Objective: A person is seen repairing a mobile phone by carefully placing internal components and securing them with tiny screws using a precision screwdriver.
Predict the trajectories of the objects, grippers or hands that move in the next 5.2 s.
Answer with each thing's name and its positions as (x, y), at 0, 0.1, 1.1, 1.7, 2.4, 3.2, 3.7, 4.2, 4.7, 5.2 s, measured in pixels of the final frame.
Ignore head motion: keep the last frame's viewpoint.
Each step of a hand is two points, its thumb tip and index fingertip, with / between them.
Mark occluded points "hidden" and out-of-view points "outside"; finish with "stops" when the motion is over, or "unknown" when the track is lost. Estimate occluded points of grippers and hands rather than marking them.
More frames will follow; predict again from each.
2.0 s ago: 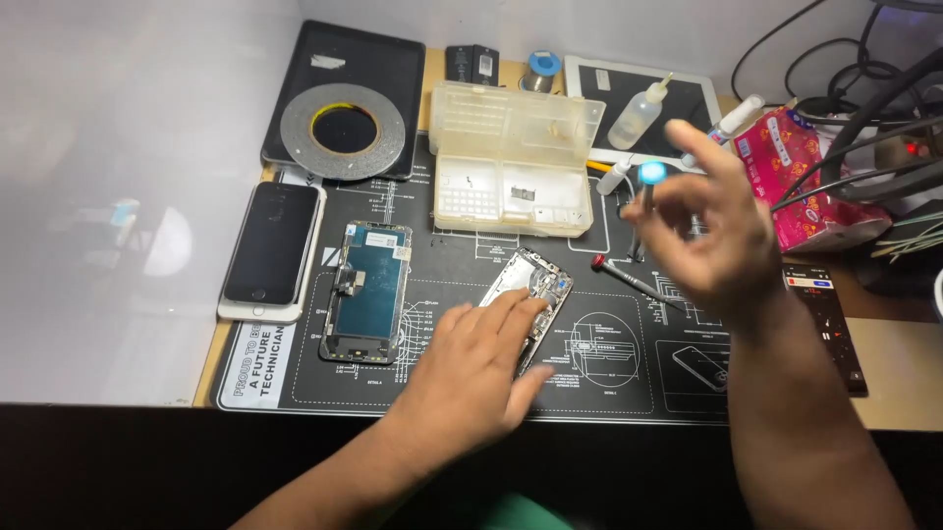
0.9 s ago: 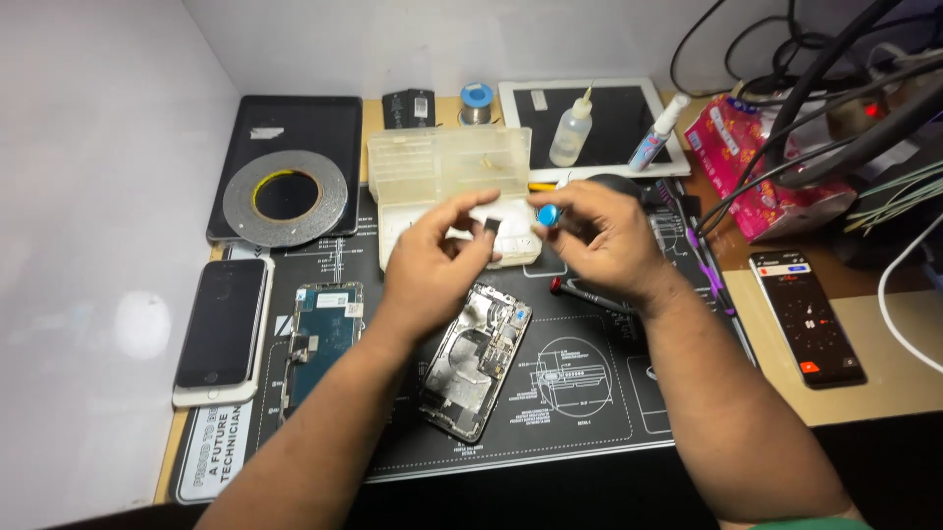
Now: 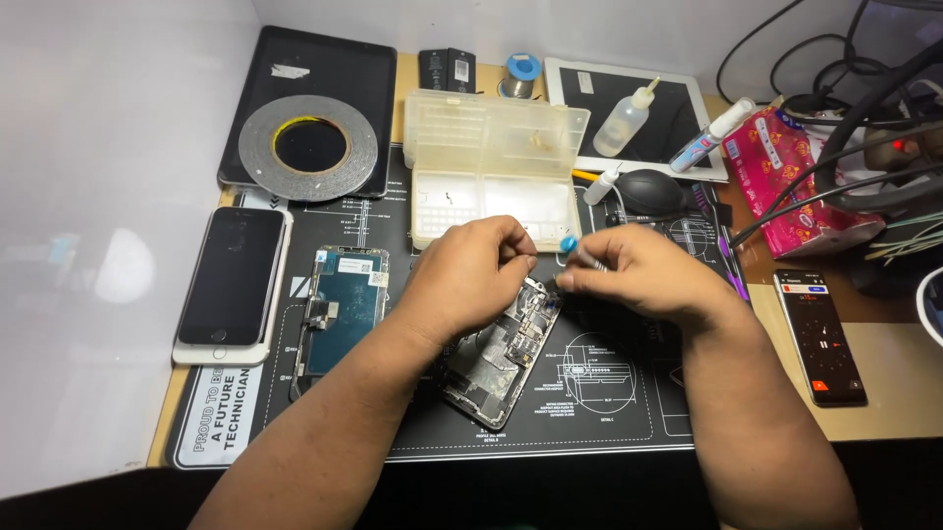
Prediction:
blue-capped precision screwdriver: (585, 258) (574, 278) (572, 285) (600, 294) (590, 304) (593, 295) (605, 276) stops
left hand: (524, 260)/(527, 256) (516, 257)/(520, 254) (520, 333)/(535, 329) (523, 331)/(534, 328) (523, 330)/(534, 330) (542, 312)/(544, 284) (545, 316)/(539, 294) (541, 308)/(543, 296) (543, 302)/(543, 293) (551, 301)/(554, 291)
right hand: (568, 280)/(579, 288) (563, 294)/(585, 308) (563, 296)/(577, 301) (590, 298)/(569, 295) (585, 315)/(561, 313) (596, 301)/(568, 300) (602, 280)/(572, 266) (602, 277)/(571, 257) stops

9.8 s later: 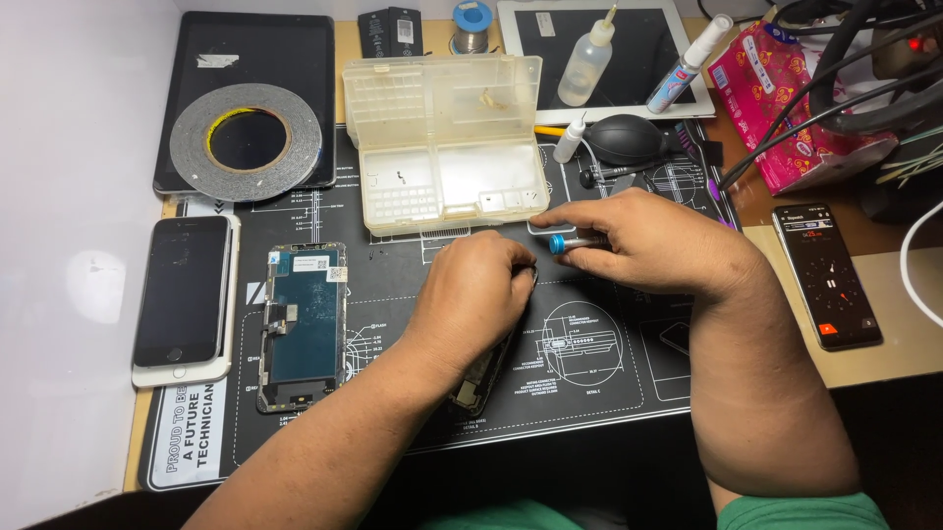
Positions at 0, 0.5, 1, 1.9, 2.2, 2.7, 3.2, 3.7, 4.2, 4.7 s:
blue-capped precision screwdriver: (576, 241) (576, 242) (576, 242) (585, 235) (585, 235) (576, 270) stops
opened phone chassis: (485, 350) (484, 350) (482, 359) (500, 271) (489, 284) (470, 326) (470, 311) (475, 305) stops
left hand: (521, 277)/(524, 267) (522, 273)/(526, 265) (524, 283)/(526, 275) (521, 291)/(527, 296) (532, 302)/(533, 293) (545, 362)/(541, 291) (539, 347)/(512, 292) (539, 343)/(527, 296) stops
right hand: (564, 250)/(539, 219) (566, 250)/(541, 219) (567, 248)/(541, 217) (574, 245)/(550, 213) (577, 244)/(549, 213) (575, 281)/(528, 280) (574, 284)/(534, 281) (574, 282)/(531, 283) (577, 285)/(544, 283) (574, 283)/(540, 277)

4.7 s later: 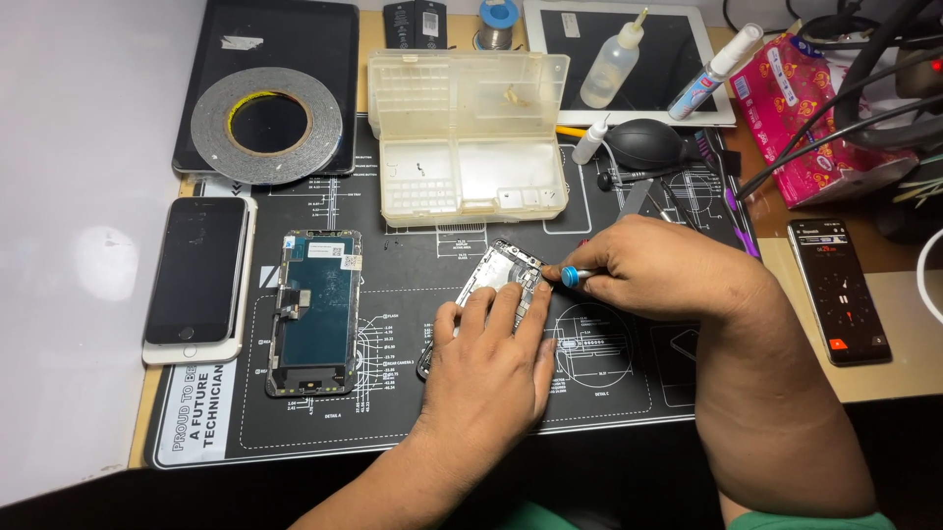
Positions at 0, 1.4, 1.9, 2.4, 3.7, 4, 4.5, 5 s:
blue-capped precision screwdriver: (584, 274) (632, 153) (611, 158) (600, 169) (641, 160) (657, 161) (642, 163) (612, 169)
opened phone chassis: (488, 299) (493, 334) stops
left hand: (551, 344)/(543, 286) (590, 368)/(543, 288) (588, 367)/(546, 286) (588, 367)/(543, 284) (588, 363)/(544, 284) (563, 322)/(542, 303) (527, 247)/(527, 216) (526, 237)/(524, 232)
right hand: (587, 284)/(552, 276) (586, 177)/(593, 172) (584, 178)/(586, 172) (569, 194)/(571, 187) (591, 177)/(597, 176) (599, 169)/(608, 170) (584, 179)/(587, 180) (578, 187)/(582, 184)

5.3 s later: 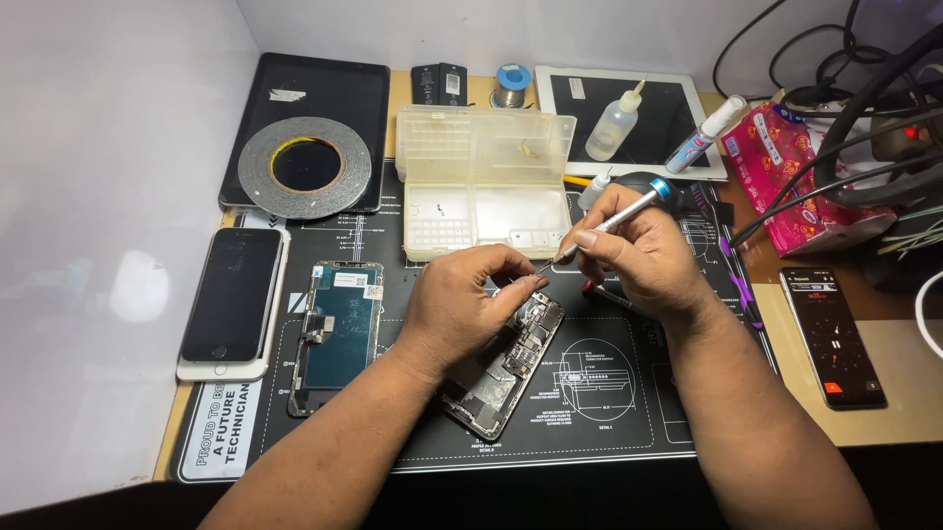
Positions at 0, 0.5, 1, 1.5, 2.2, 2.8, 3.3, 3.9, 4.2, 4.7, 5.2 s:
blue-capped precision screwdriver: (613, 222) (604, 228) (607, 228) (611, 232) (678, 226) (609, 278) stops
red-capped precision screwdriver: (613, 297) (613, 297) (613, 297) (613, 297) (613, 297) (616, 298) (632, 203) (609, 220) (606, 221) (602, 223) (638, 204)
left hand: (534, 278)/(532, 273) (532, 281)/(530, 278) (532, 283)/(527, 278) (531, 280)/(525, 277) (532, 271)/(529, 265) (528, 274)/(520, 271) (542, 280)/(527, 280) (540, 276)/(527, 275) (543, 275)/(527, 276) (542, 278)/(523, 277) (515, 275)/(509, 273)
right hand: (578, 234)/(584, 234) (573, 239)/(579, 238) (569, 243)/(576, 244) (567, 253)/(572, 244) (651, 242)/(652, 244) (622, 313)/(633, 303) (628, 215)/(635, 185) (582, 240)/(576, 226) (578, 242)/(573, 228) (572, 243)/(567, 232) (605, 218)/(603, 205)

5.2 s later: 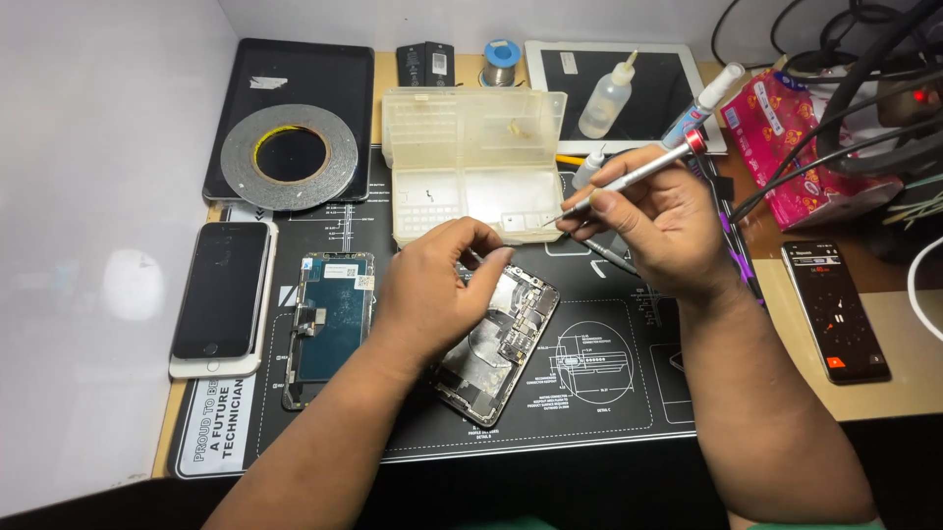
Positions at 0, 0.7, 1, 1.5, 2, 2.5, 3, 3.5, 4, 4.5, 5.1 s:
red-capped precision screwdriver: (628, 180) (603, 220) (582, 251) (567, 261) (563, 268) (560, 303) (562, 292) (568, 278) (564, 259) stops
opened phone chassis: (497, 344) (506, 322) (504, 321) (503, 318) (500, 321) (499, 321) (498, 321) (499, 319) (502, 305) stops
left hand: (506, 259)/(501, 257) (551, 386)/(542, 323) (541, 374)/(532, 315) (552, 381)/(530, 311) (553, 381)/(531, 312) (553, 382)/(529, 313) (554, 381)/(530, 313) (554, 367)/(529, 321) (540, 337)/(533, 317) (536, 330)/(531, 324) (534, 326)/(531, 327)
right hand: (596, 196)/(594, 183) (578, 248)/(577, 238) (566, 282)/(564, 276) (554, 290)/(553, 284) (551, 295)/(547, 294) (552, 318)/(542, 315) (553, 312)/(544, 306) (552, 309)/(548, 292) (546, 292)/(542, 295) (545, 291)/(536, 290) (542, 290)/(535, 289)

